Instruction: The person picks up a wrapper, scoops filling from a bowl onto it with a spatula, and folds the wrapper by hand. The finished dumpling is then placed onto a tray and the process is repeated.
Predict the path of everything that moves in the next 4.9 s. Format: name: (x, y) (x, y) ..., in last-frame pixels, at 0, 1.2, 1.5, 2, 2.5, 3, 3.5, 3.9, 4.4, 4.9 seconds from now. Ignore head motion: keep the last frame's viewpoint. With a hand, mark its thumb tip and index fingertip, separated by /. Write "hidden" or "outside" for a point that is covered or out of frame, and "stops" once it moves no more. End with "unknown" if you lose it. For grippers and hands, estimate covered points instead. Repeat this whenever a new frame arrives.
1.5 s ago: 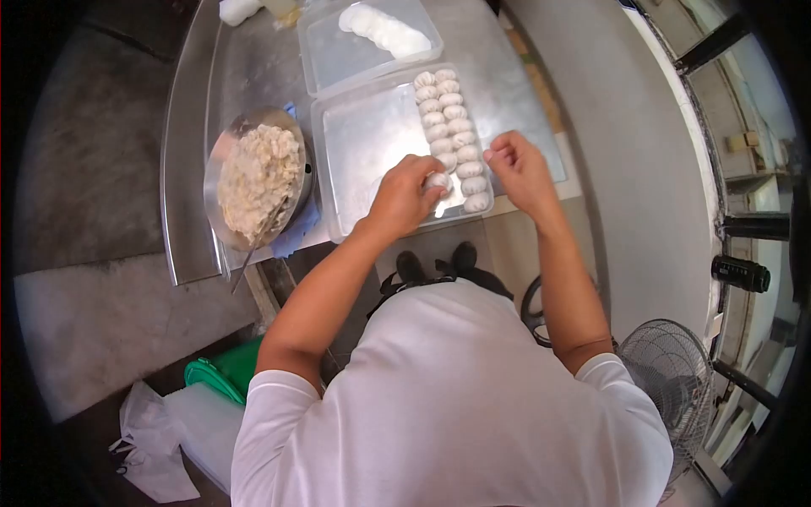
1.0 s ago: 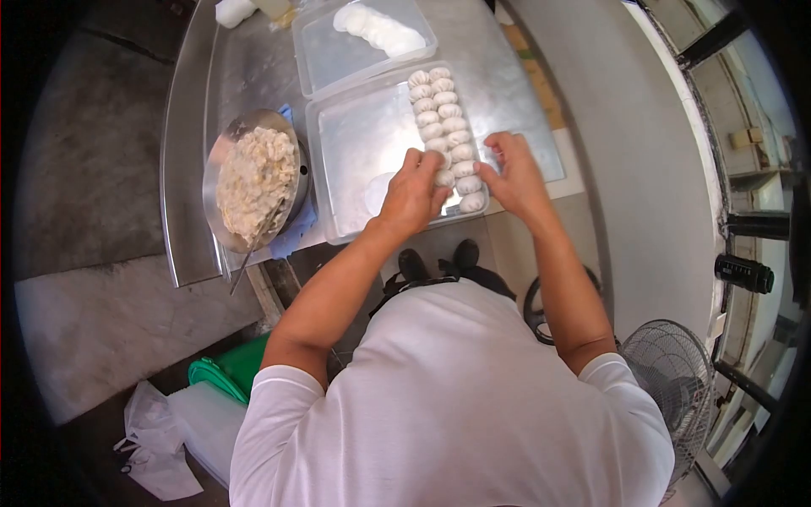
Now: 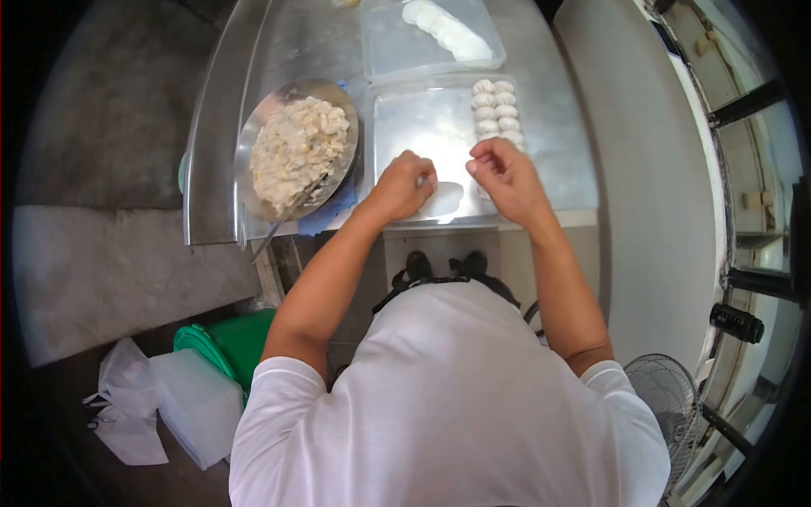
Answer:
round white wrapper / dumpling: (440, 199) (360, 200) (348, 206) (345, 190) (354, 177) (354, 183) (351, 191) (358, 195) (344, 201) (348, 194)
flat metal spatula: (286, 215) (281, 217) (269, 221) (300, 209) (298, 202) (317, 209) (305, 217) (286, 209) (269, 222) (299, 213)
left hand: (430, 180)/(426, 172) (268, 244)/(277, 220) (255, 246)/(264, 222) (282, 244)/(292, 221) (286, 229)/(294, 207) (298, 246)/(305, 222) (280, 245)/(290, 221) (270, 233)/(282, 212) (257, 254)/(265, 231) (279, 252)/(288, 227)
right hand: (471, 161)/(476, 155) (374, 167)/(364, 176) (359, 169)/(347, 183) (355, 153)/(341, 161) (364, 147)/(351, 156) (369, 149)/(351, 157) (365, 155)/(345, 170) (368, 157)/(357, 172) (352, 164)/(339, 174) (360, 156)/(343, 169)

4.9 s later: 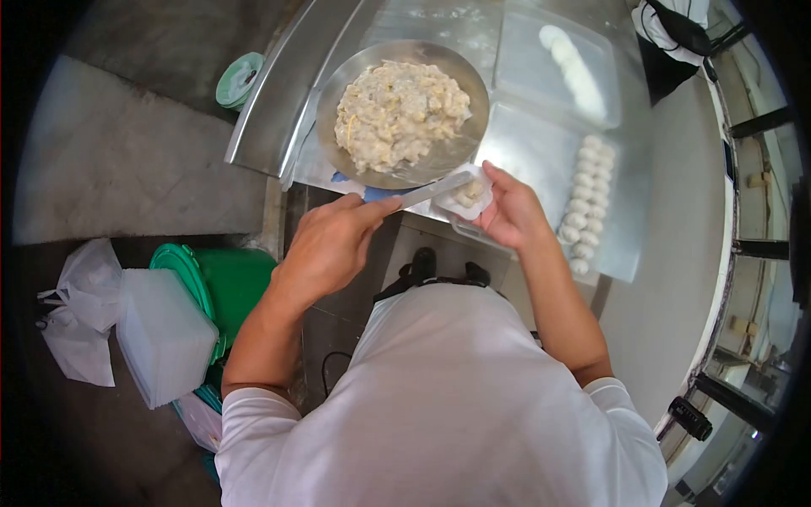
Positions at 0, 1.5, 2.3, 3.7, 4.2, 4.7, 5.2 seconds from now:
round white wrapper / dumpling: (464, 191) (458, 195) (443, 221) (444, 203) (447, 198) (469, 206) (575, 262)
flat metal spatula: (424, 194) (349, 196) stops
left hand: (374, 224)/(397, 202) (480, 240)/(483, 168) (479, 237)/(481, 193) (455, 214)/(457, 187) (454, 212)/(455, 182) (467, 203)/(463, 187) (576, 251)/(574, 241)
right hand: (488, 159)/(459, 160) (490, 230)/(504, 166) (500, 240)/(499, 225) (475, 215)/(476, 202) (468, 203)/(470, 196) (479, 214)/(485, 198) (594, 266)/(595, 253)

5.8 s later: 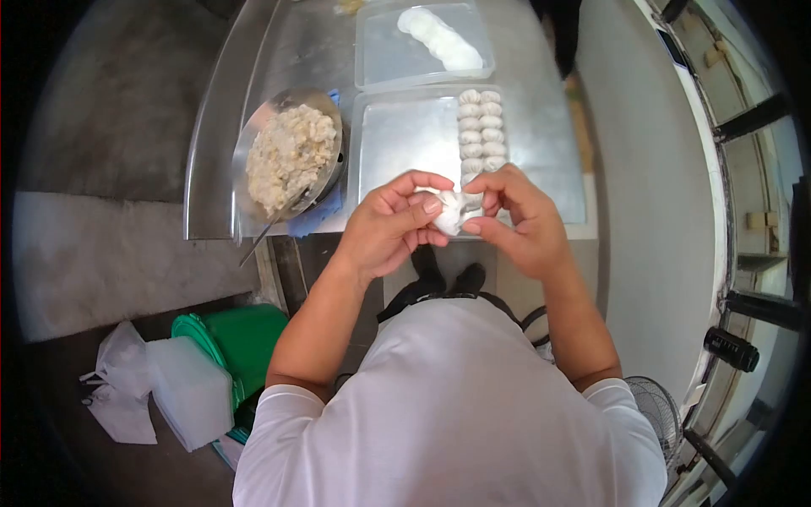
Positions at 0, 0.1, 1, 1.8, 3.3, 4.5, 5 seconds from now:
round white wrapper / dumpling: (449, 212) (452, 205) (490, 149) (441, 210) (473, 213) stops
overlapping stack of white wrappers: (440, 38) (440, 38) (440, 38) (440, 38) (440, 38) (449, 56) (440, 23)
left hand: (436, 198)/(454, 185) (445, 200)/(455, 172) (503, 161)/(499, 130) (441, 215)/(439, 199) (468, 163)/(451, 144) (408, 27)/(400, 21) outside
right hand: (471, 223)/(470, 201) (480, 210)/(482, 193) (509, 138)/(509, 157) (471, 202)/(468, 145) (509, 169)/(512, 151) (510, 160)/(512, 137) (510, 161)/(512, 136)

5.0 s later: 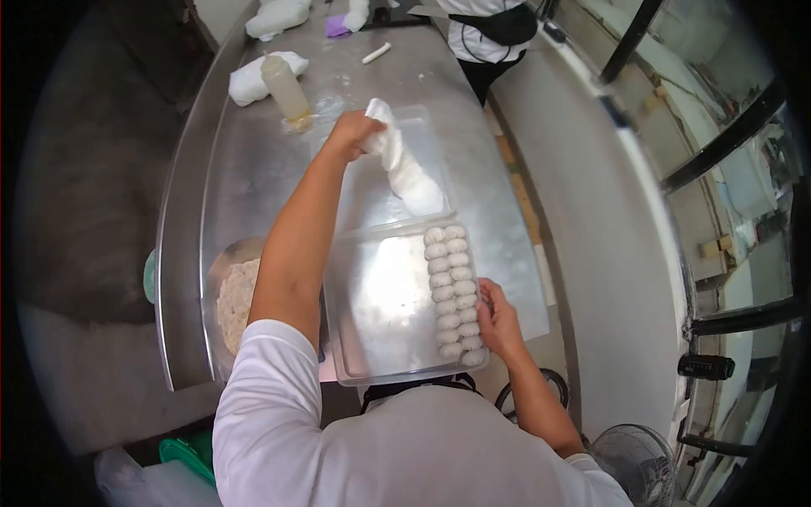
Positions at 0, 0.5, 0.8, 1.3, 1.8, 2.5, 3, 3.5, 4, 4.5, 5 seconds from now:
flat metal spatula: (258, 391) (258, 391) (258, 391) (258, 391) (258, 391) (258, 391) (258, 391) (256, 374) (254, 353) (274, 358) (285, 378)
overlapping stack of white wrappers: (402, 162) (353, 278) (380, 335) (355, 344) (357, 346) (353, 382) stops
round white wrapper / dumpling: hidden hidden hidden hidden hidden (401, 264) (341, 328) (344, 332) (341, 343) (347, 336) (332, 331)
left hand: (386, 123)/(382, 114) (331, 258)/(330, 245) (362, 348)/(350, 334) (361, 355)/(352, 334) (363, 360)/(359, 344) (345, 389)/(339, 375) (337, 333)/(334, 305) (283, 364)/(265, 343) (243, 384)/(245, 354) (260, 374)/(267, 349) (272, 398)/(273, 377)
right hand: (480, 301)/(479, 276) (484, 289)/(486, 271) (420, 300)/(418, 290) (386, 317)/(382, 310) (385, 289)/(386, 283) (398, 253)/(397, 243) (355, 301)/(336, 296) (342, 310)/(324, 312) (333, 325)/(328, 326) (346, 310)/(336, 316) (326, 309)/(318, 309)

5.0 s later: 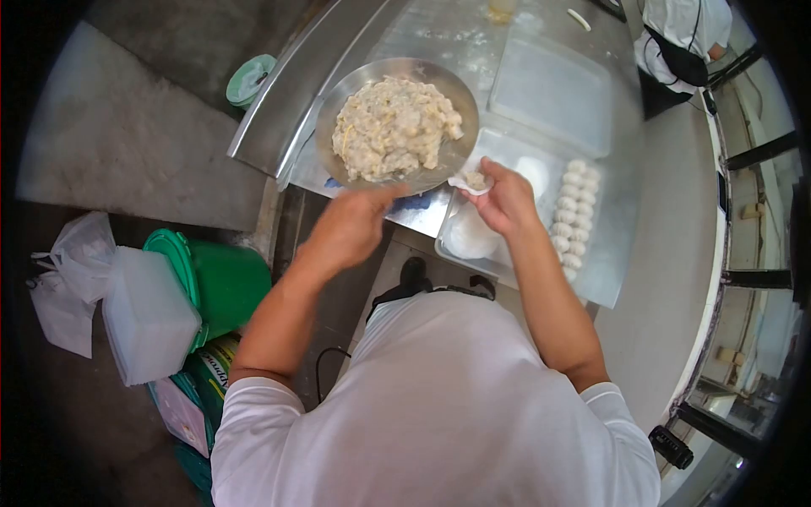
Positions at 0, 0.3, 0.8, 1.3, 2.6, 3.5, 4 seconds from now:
flat metal spatula: (426, 184) (414, 185) (445, 201) (431, 196) (364, 200) stops
round white wrapper / dumpling: (471, 180) (467, 182) (469, 187) (477, 193) (492, 191) (507, 205) (511, 206)
left hand: (382, 203)/(403, 180) (377, 202)/(396, 185) (398, 219)/(418, 199) (378, 207)/(401, 190) (519, 222)/(518, 177) (532, 224)/(533, 190) (535, 230)/(534, 197)
right hand: (486, 155)/(470, 154) (483, 157)/(464, 156) (496, 160)/(468, 158) (502, 164)/(474, 165) (515, 225)/(531, 174) (546, 223)/(548, 207) (545, 225)/(547, 211)

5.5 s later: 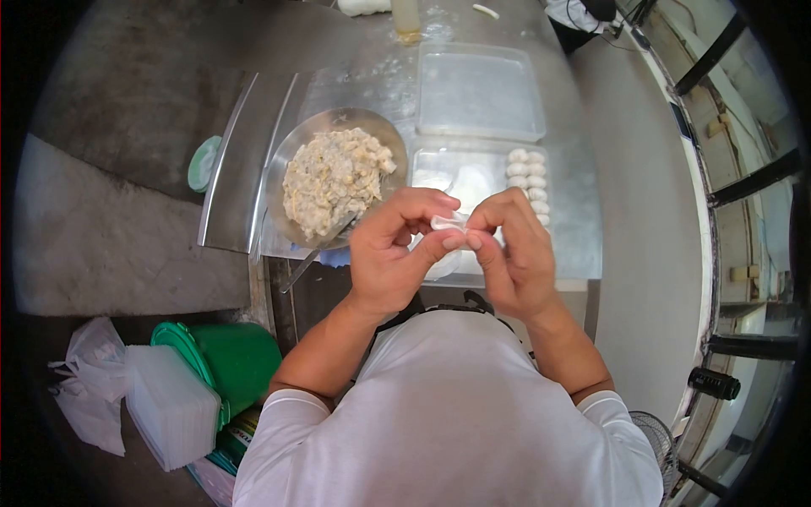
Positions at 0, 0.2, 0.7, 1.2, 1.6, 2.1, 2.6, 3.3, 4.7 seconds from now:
round white wrapper / dumpling: (450, 226) (462, 229) (461, 236) (467, 231) (466, 234) (469, 211) (507, 222) (501, 269) hidden
left hand: (452, 233)/(450, 210) (459, 239)/(455, 215) (458, 226)/(455, 214) (459, 216)/(456, 208) (460, 223)/(458, 214) (457, 202)/(468, 184) (512, 217)/(512, 200) (505, 274)/(501, 260) (508, 266)/(503, 233)
right hand: (468, 231)/(470, 223) (474, 228)/(478, 219) (472, 233)/(476, 224) (474, 224)/(479, 217) (473, 228)/(477, 218) (502, 214)/(503, 209) (529, 208)/(527, 230) (522, 269)/(521, 217) (553, 250)/(553, 228)

